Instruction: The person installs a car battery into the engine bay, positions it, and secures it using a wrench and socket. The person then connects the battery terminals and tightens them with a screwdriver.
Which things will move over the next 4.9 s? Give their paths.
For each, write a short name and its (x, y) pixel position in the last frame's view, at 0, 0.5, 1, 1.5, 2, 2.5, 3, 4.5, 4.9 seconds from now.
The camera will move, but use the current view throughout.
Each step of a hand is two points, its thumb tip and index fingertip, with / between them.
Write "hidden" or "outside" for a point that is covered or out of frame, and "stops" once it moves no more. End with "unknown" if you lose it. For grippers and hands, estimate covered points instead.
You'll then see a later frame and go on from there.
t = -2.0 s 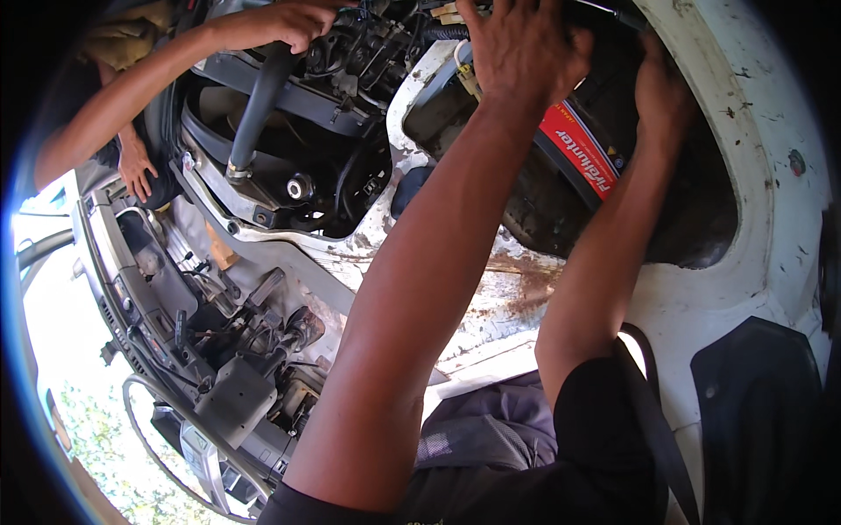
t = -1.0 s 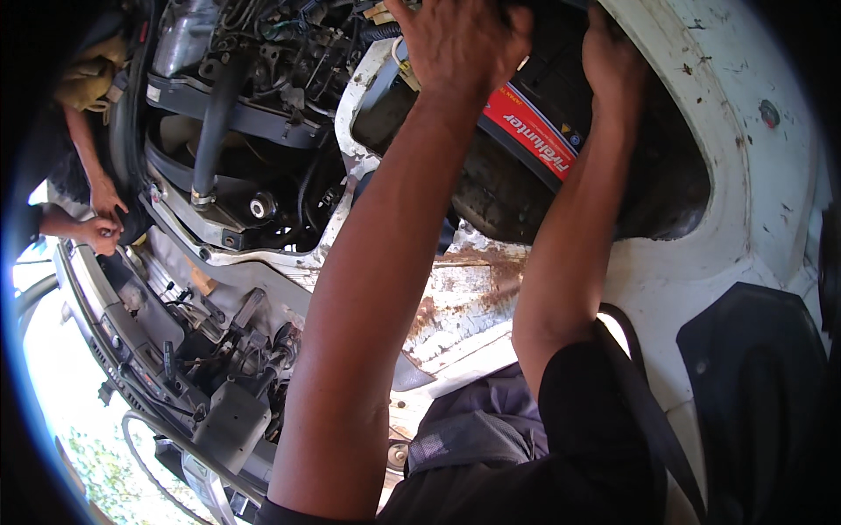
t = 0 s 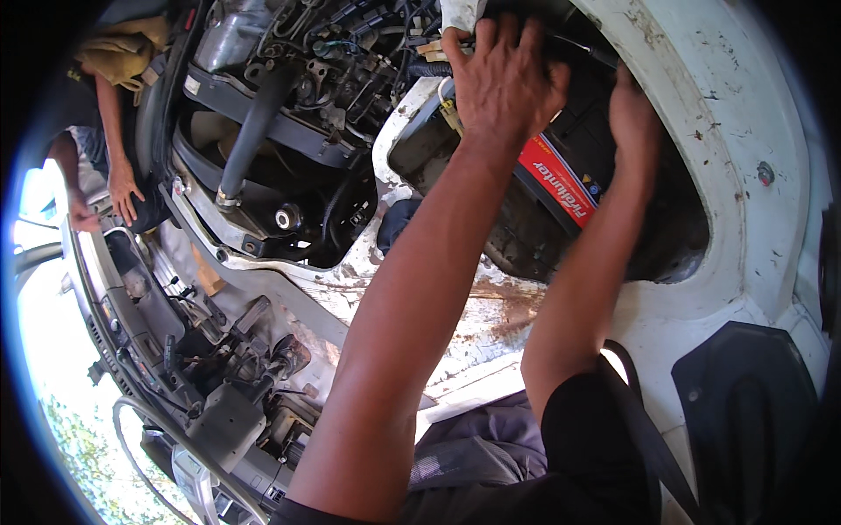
blue-handled ratchet wrench: (602, 56) (600, 40) (605, 59) (598, 57) (595, 40) (593, 54) hidden hidden hidden
left hand: (557, 59)/(531, 23) (559, 61)/(533, 21) (553, 54)/(530, 11) (555, 61)/(531, 20) (561, 61)/(534, 13) (550, 56)/(526, 15) (546, 57)/(526, 25) (541, 53)/(520, 27) (539, 54)/(517, 26)
right hand: (616, 53)/(634, 42) (624, 37)/(650, 29) (615, 49)/(651, 45) (604, 51)/(643, 45) (617, 48)/(653, 47) (610, 50)/(629, 43) (616, 43)/(639, 36) unknown

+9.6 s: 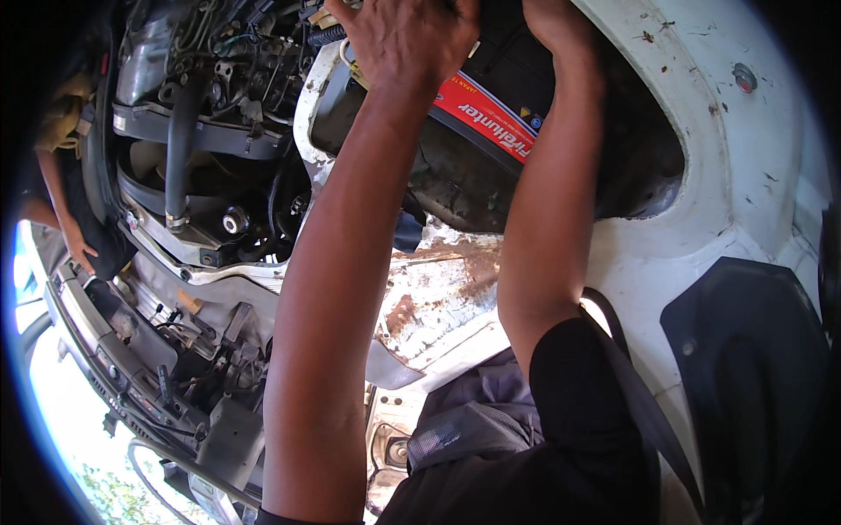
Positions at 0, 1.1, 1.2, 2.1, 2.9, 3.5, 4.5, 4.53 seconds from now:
blue-handled ratchet wrench: hidden hidden hidden (444, 248) (442, 260) (457, 276) (436, 269) (436, 269)
black battery cable with metal terminal clamp: hidden hidden hidden hidden (599, 34) (599, 34) (625, 120) (628, 121)
left hand: outside (450, 5)/outside (442, 3)/outside outside (610, 156)/(624, 132) (618, 166)/(617, 149) (630, 114)/(641, 98) (630, 115)/(640, 99)
right hand: outside outside outside (487, 229)/(479, 234) (434, 264)/(449, 252) (445, 254)/(452, 244) (553, 170)/(562, 148) (575, 175)/(571, 149)

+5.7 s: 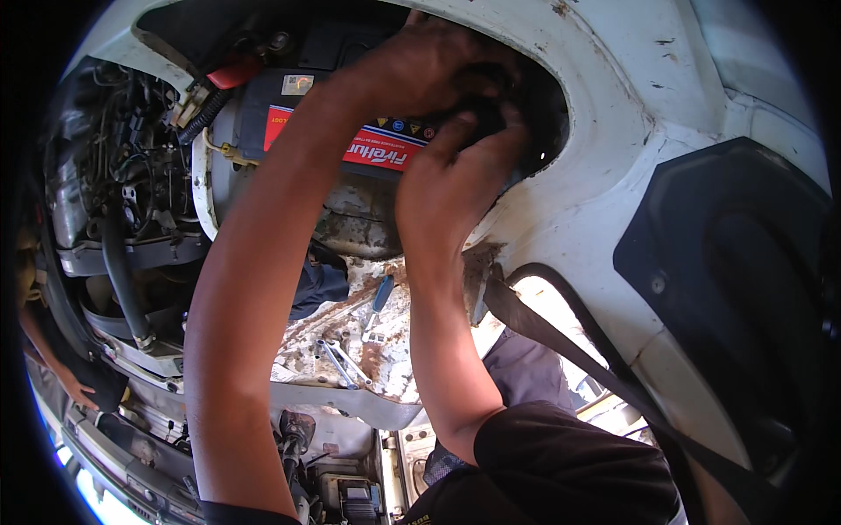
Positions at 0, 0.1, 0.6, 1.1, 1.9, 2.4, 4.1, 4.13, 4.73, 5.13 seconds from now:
black battery cable with metal terminal clamp: (489, 79) (488, 79) (498, 91) (491, 98) (522, 72) (530, 78) (529, 75) (526, 72) (532, 75) (535, 70)
left hand: (483, 84)/(502, 57) (482, 83)/(503, 59) (467, 73)/(478, 62) (472, 62)/(479, 50) (502, 191)/(506, 179) (509, 197)/(518, 167) (577, 160)/(548, 159) (581, 157)/(551, 156) (570, 163)/(537, 184) (568, 156)/(539, 178)
right hand: (461, 112)/(507, 99) (482, 100)/(510, 90) (493, 97)/(492, 89) (485, 92)/(490, 81) (516, 67)/(522, 67) (519, 77)/(530, 83) (532, 74)/(538, 61) (536, 74)/(541, 62) (520, 69)/(526, 68) (526, 70)/(536, 71)

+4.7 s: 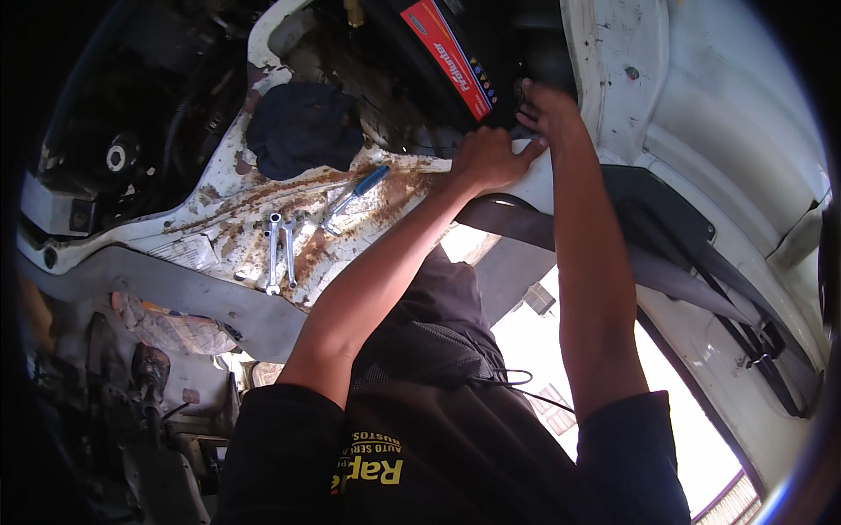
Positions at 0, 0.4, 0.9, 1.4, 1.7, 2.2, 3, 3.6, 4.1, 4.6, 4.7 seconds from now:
short silver combination wrench: (289, 253) (289, 253) (289, 253) (289, 253) (289, 253) (289, 253) (288, 266) (503, 122) (585, 97) (573, 89) (570, 98)
left hand: (547, 146)/(501, 152) (546, 143)/(504, 149) (536, 145)/(502, 142) (386, 195)/(396, 177) (183, 240)/(178, 221) (203, 215)/(192, 202) (194, 218)/(183, 205) stops
right hand: (518, 81)/(518, 83) (520, 84)/(523, 88) (510, 73)/(517, 81) (409, 119)/(416, 97) (376, 168)/(371, 155) (354, 192)/(344, 182) (298, 263)/(285, 260) (470, 123)/(473, 114) (566, 84)/(563, 83) (552, 81)/(551, 84) (551, 87)/(550, 93)

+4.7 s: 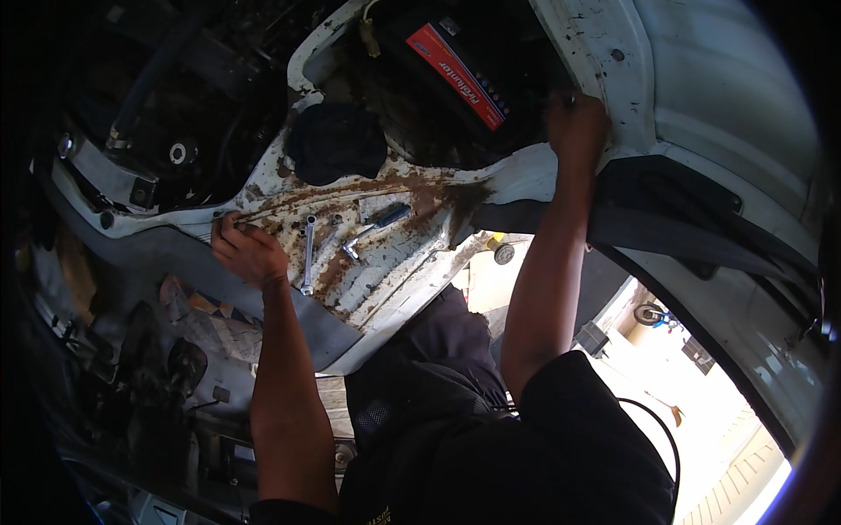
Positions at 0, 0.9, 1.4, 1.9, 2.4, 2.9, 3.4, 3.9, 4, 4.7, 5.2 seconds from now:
short silver combination wrench: (572, 98) (369, 247) (365, 240) stops
right hand: (554, 93)/(557, 100) (383, 239)/(382, 235) (384, 224)/(384, 218) (522, 109)/(512, 99) (499, 100)/(496, 99) (426, 112)/(462, 98) (405, 142)/(414, 139) (406, 144)/(414, 143) (406, 144)/(414, 141) (408, 139)/(417, 131) (405, 142)/(415, 131)

